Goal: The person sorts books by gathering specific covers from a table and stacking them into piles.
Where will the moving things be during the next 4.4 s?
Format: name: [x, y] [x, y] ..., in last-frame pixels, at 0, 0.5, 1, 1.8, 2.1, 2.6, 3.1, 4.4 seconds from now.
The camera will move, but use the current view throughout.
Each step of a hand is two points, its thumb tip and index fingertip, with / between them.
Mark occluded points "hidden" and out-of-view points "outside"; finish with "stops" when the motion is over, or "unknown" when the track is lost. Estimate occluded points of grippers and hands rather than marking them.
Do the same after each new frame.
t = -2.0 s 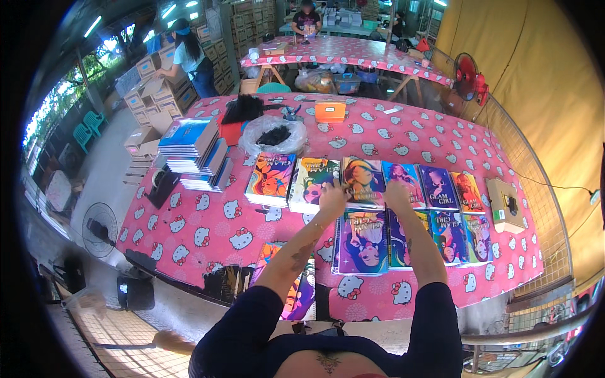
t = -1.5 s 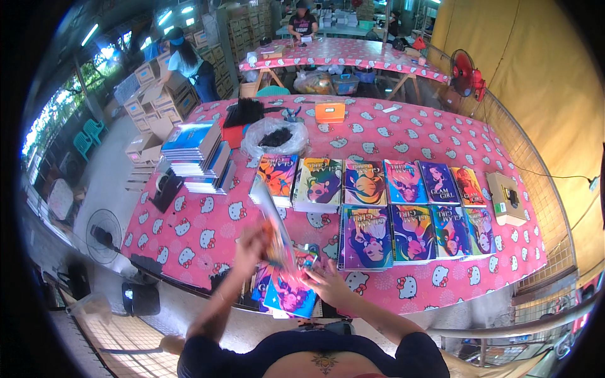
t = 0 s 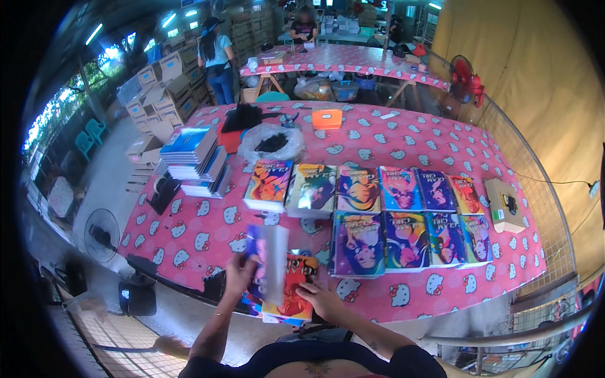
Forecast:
dark purple Glam Girl notebook: [265, 265] [277, 261] [283, 291] [294, 296] [280, 296] hidden hidden hidden
lilac notebook with blue back: hidden hidden hidden hidden hidden [218, 228] [192, 116] [183, 130]
left hand: [257, 263]/[249, 253] [271, 268]/[268, 256] [276, 286]/[262, 253] [298, 297]/[287, 254] [284, 294]/[282, 266] [163, 233]/[163, 227] [159, 149]/[159, 132] [432, 275]/[443, 251]
right hand: [311, 297]/[302, 287] [290, 276]/[296, 266] [294, 286]/[315, 252] [293, 289]/[307, 264] [291, 297]/[303, 267] [240, 196]/[214, 204] [188, 108]/[195, 108] [485, 247]/[492, 243]

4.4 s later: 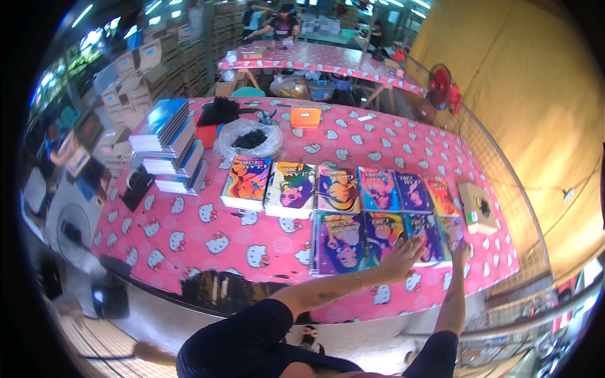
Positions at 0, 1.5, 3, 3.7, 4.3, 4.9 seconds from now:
lilac notebook with blue back: [452, 232] [286, 293] hidden hidden hidden hidden
teal and navy portrait notebook: [425, 237] [253, 302] hidden hidden hidden hidden
violet portrait notebook: [340, 244] [237, 248] hidden hidden hidden hidden
peach portrait notebook: [337, 189] [337, 189] [332, 185] [193, 261] [245, 283] [245, 283]
blue and pink portrait notebook: [379, 190] [379, 190] [372, 187] [358, 187] hidden hidden
dark purple Glam Girl notebook: [414, 193] [414, 193] [414, 193] [414, 193] [407, 185] [403, 165]
left hand: [411, 271]/[421, 248] [213, 245]/[200, 236] [326, 196]/[312, 191] [174, 201]/[183, 176] [373, 199]/[364, 187] [387, 169]/[387, 161]
right hand: [458, 244]/[464, 239] [390, 268]/[392, 255] [378, 201]/[391, 183] [368, 199]/[373, 180] [419, 204]/[425, 196] [460, 195]/[466, 182]

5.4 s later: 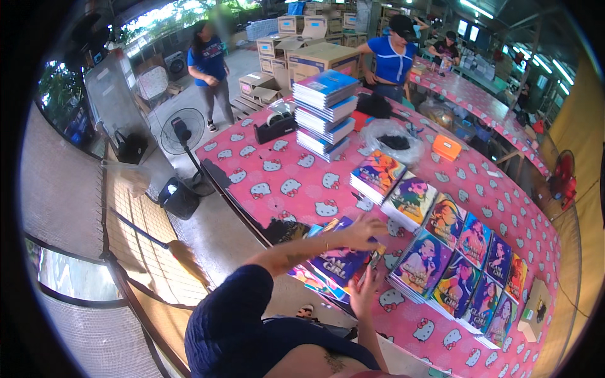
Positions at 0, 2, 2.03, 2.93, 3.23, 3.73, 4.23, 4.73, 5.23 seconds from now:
lilac notebook with blue back: [502, 321] [502, 321] [502, 321] [502, 321] [502, 321] [504, 334] [487, 291] hidden hidden
teal and navy portrait notebook: [482, 303] [482, 303] [482, 303] [482, 303] [482, 303] [482, 303] [444, 232] [358, 261] [358, 261]
navy and yellow portrait notebook: [456, 285] [456, 285] [456, 285] [456, 285] [456, 285] [456, 285] [456, 285] [462, 285] [379, 252]
violet portrait notebook: [422, 264] [422, 264] [422, 264] [422, 264] [422, 264] [422, 264] [422, 264] [422, 264] [344, 195]
left hand: [378, 247]/[386, 231] [337, 268]/[356, 246] [334, 267]/[353, 248] [318, 61]/[320, 66] [286, 63]/[285, 64] [444, 328]/[468, 312] [408, 245]/[417, 227] [375, 294]/[391, 267] [309, 232]/[317, 222]
right hand: [350, 281]/[373, 266] [372, 277]/[376, 251] [377, 271]/[373, 250] [354, 69]/[353, 80] [371, 97]/[369, 105] [496, 326]/[506, 323] [478, 307]/[487, 296] [441, 281]/[454, 273] [389, 276]/[387, 260]

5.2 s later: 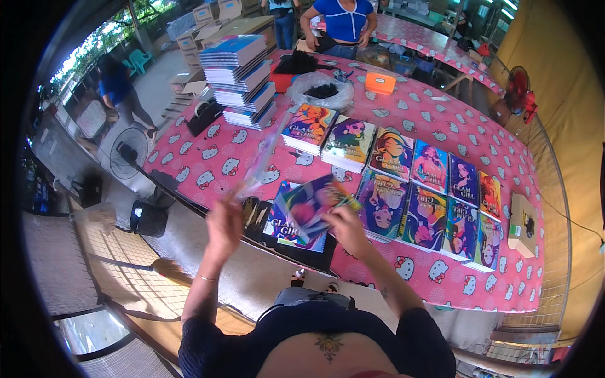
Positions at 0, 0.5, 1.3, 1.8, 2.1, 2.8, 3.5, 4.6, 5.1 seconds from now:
navy and yellow portrait notebook: [320, 203] [314, 225] hidden hidden hidden hidden hidden hidden hidden
violet portrait notebook: [260, 161] [283, 219] hidden hidden hidden hidden hidden hidden hidden
orange portrait notebook: [310, 125] [297, 125] [291, 215] hidden hidden hidden hidden hidden hidden
peach portrait notebook: [392, 153] [392, 153] [386, 149] [280, 175] [301, 212] hidden hidden hidden hidden
blue and pink portrait notebook: [430, 165] [430, 165] [427, 161] [321, 207] [330, 225] [330, 225] hidden hidden hidden
dark purple Glam Girl notebook: [463, 180] [463, 180] [463, 180] [463, 180] [467, 180] [400, 128] [292, 215] [286, 223] [285, 233]
red and yellow notebook: [490, 195] [490, 195] [490, 195] [490, 195] [490, 195] [487, 171] [321, 233] hidden hidden
left hand: [238, 207]/[242, 195] [288, 146]/[294, 134] [373, 155]/[363, 146] [276, 194]/[280, 181] [339, 190]/[339, 171] [381, 131]/[378, 120] [275, 200]/[274, 200] [283, 213]/[274, 178] [279, 228]/[285, 200]
right hand: [340, 224]/[331, 209] [333, 163]/[332, 152] [408, 172]/[418, 166] [342, 210]/[335, 203] [441, 179]/[446, 176] [490, 190]/[497, 180] [321, 215]/[335, 211] [298, 224]/[322, 202] [307, 224]/[320, 205]

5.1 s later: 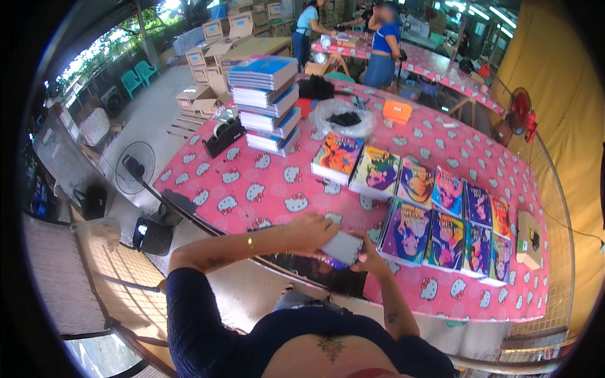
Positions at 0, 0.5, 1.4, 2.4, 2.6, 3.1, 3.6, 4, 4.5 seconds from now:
lilac notebook with blue back: [500, 259] [500, 259] [500, 259] [498, 260] [501, 256] [350, 246] hidden hidden hidden
teal and navy portrait notebook: [477, 250] [477, 250] [477, 250] [480, 249] [481, 229] [321, 229] [321, 229] hidden hidden
navy and yellow portrait notebook: [446, 242] [446, 242] [446, 242] [446, 242] [446, 242] [446, 242] [372, 230] [352, 243] hidden
violet portrait notebook: [406, 232] [406, 232] [406, 232] [406, 232] [406, 232] [406, 232] [307, 173] [324, 227] hidden
orange portrait notebook: [337, 154] [337, 154] [337, 154] [337, 154] [337, 154] [337, 154] [337, 154] [345, 150] [319, 218]
green and cream portrait notebook: [376, 171] [376, 171] [376, 171] [376, 171] [376, 171] [376, 171] [376, 171] [385, 169] [348, 241]
left hand: [323, 255]/[331, 227] [240, 74]/[244, 63] [247, 75]/[253, 55] [469, 263]/[476, 258] [462, 215]/[469, 208] [368, 225]/[357, 217] [273, 169]/[274, 156] [332, 171]/[343, 158] [344, 185]/[336, 182]
right hand: [348, 251]/[359, 232] [304, 53]/[299, 62] [296, 68]/[300, 74] [504, 274]/[515, 271] [502, 268]/[514, 252] [375, 272]/[384, 252] [375, 272]/[377, 257] [382, 192]/[385, 178] [395, 226]/[400, 218]

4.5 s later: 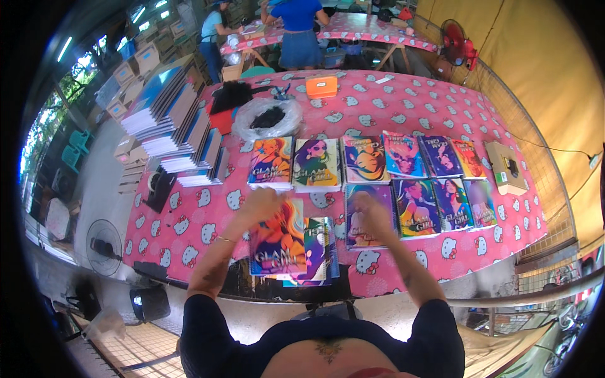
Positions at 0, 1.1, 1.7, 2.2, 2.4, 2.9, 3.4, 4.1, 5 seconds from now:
dark purple Glam Girl notebook: [441, 156] [441, 156] [435, 148] [283, 249] [291, 249] [286, 254] [298, 266] [292, 275] hidden
red and yellow notebook: [469, 159] [469, 159] [477, 155] [320, 244] [327, 253] [324, 235] hidden hidden hidden
left hand: [287, 197]/[279, 195] [350, 192]/[345, 178] [422, 143]/[416, 137] [295, 196]/[294, 177] [280, 230]/[261, 218] [274, 253]/[268, 232] [286, 262]/[267, 237] [292, 269]/[281, 244] [115, 78]/[124, 81]
right hand: [359, 214]/[362, 204] [390, 224]/[397, 206] [485, 162]/[489, 149] [325, 260]/[329, 241] [327, 242]/[339, 227] [308, 252]/[318, 215] [303, 260]/[314, 229] [310, 260]/[314, 229] [168, 48]/[180, 52]

